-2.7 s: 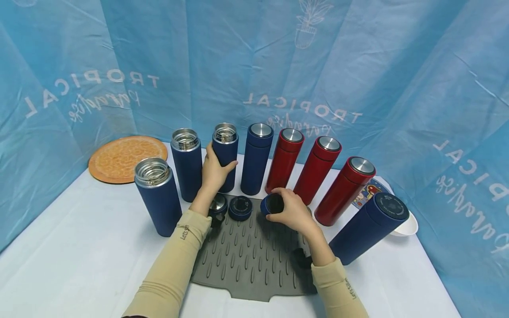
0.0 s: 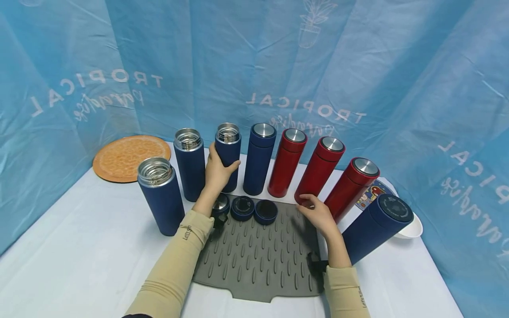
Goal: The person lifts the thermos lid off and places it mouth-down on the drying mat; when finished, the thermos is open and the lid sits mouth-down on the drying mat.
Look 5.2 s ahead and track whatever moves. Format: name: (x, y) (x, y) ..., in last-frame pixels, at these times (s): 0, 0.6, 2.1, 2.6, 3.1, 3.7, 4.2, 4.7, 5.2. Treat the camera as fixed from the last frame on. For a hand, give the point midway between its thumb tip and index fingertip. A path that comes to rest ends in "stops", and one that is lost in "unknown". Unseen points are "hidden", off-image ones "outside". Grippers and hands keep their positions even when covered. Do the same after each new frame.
blue thermos body: (258, 164) (258, 164) (259, 164) (258, 164) (258, 165) (259, 168) (260, 181) (249, 191) (249, 192)
blue lid with silver top: (263, 133) (263, 133) (262, 133) (263, 133) (264, 137) (267, 141) (290, 168) (299, 192) (302, 198)
left hand: (221, 150) (225, 152) (253, 152) (253, 152) (254, 154) (257, 158) (265, 175) (269, 190) (270, 194)
right hand: (292, 201) (291, 206) (291, 207) (291, 207) (291, 207) (291, 206) (291, 194) (303, 182) (295, 189)

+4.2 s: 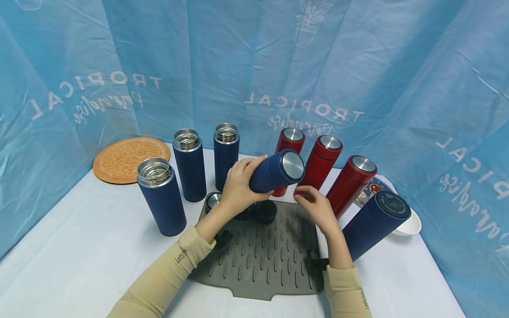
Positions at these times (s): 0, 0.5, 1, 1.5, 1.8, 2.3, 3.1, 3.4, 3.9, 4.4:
blue thermos body: (259, 180) (248, 190) (249, 191) (245, 192) (243, 192) (242, 194) (238, 195) stops
blue lid with silver top: (288, 167) (298, 191) (300, 197) (297, 197) (296, 198) (294, 201) stops
left hand: (264, 174) (268, 189) (269, 193) (265, 194) (263, 195) (261, 198) stops
right hand: (290, 193) (302, 181) (294, 188) (290, 189) (288, 192) (286, 197) (283, 200) (282, 192) (288, 194) (287, 195)

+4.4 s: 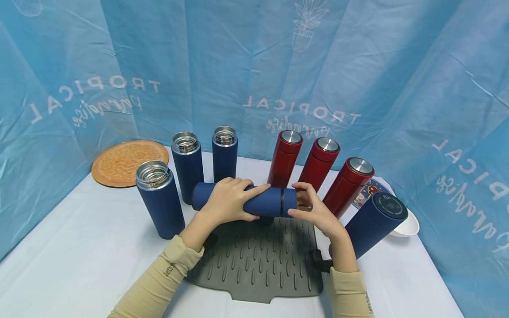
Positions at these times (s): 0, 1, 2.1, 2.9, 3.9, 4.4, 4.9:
blue thermos body: (237, 199) (236, 200) (237, 200) (240, 201) (237, 196) (247, 178) (244, 167)
blue lid with silver top: (290, 202) (290, 204) (291, 205) (293, 209) (303, 198) (298, 203) (296, 205)
left hand: (259, 202) (258, 202) (259, 203) (261, 205) (255, 195) (249, 174) (243, 161)
right hand: (286, 197) (285, 197) (284, 198) (285, 198) (296, 192) (291, 198) (288, 201)

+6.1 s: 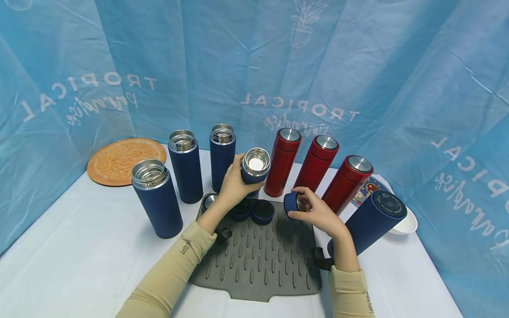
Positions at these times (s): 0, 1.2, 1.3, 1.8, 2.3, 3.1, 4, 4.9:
blue thermos body: (251, 176) (254, 164) stops
blue lid with silver top: (293, 205) (292, 206) (291, 206) (292, 206) (293, 207) (289, 211) (289, 215) (285, 218)
left hand: (250, 169) (248, 154) (248, 153) (245, 158) (228, 185) (219, 197) (215, 201) (215, 201)
right hand: (285, 201) (283, 202) (283, 202) (283, 203) (283, 203) (280, 210) (281, 214) (282, 172)

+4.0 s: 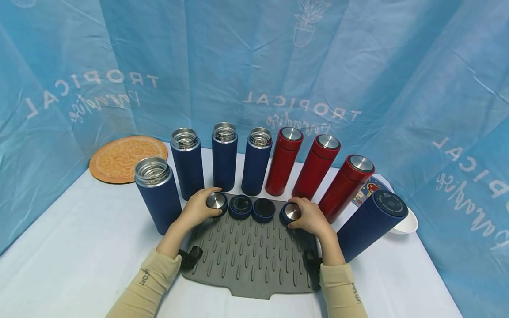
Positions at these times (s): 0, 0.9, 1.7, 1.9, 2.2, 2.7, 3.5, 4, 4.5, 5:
red thermos body: (282, 167) (282, 167) (281, 167) (282, 166) (282, 166) (287, 167) (283, 184) (289, 203) (289, 207) (284, 210)
red lid with silver top: (290, 138) (290, 138) (290, 137) (290, 138) (291, 139) (302, 136) (264, 160) (245, 188) (243, 196) (239, 202)
right hand: (282, 213) (284, 171) (281, 155) (280, 155) (280, 155) (286, 153) (273, 176) (262, 195) (257, 201) (255, 205)

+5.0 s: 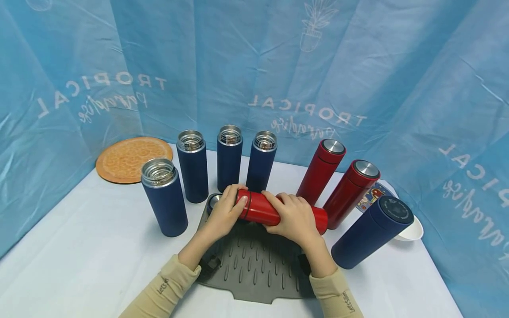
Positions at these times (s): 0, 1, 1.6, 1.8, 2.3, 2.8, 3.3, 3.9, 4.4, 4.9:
left hand: (242, 192) (243, 195) (239, 204) (239, 200) (237, 193) (239, 204) (236, 193) (240, 203) (238, 192) (241, 203)

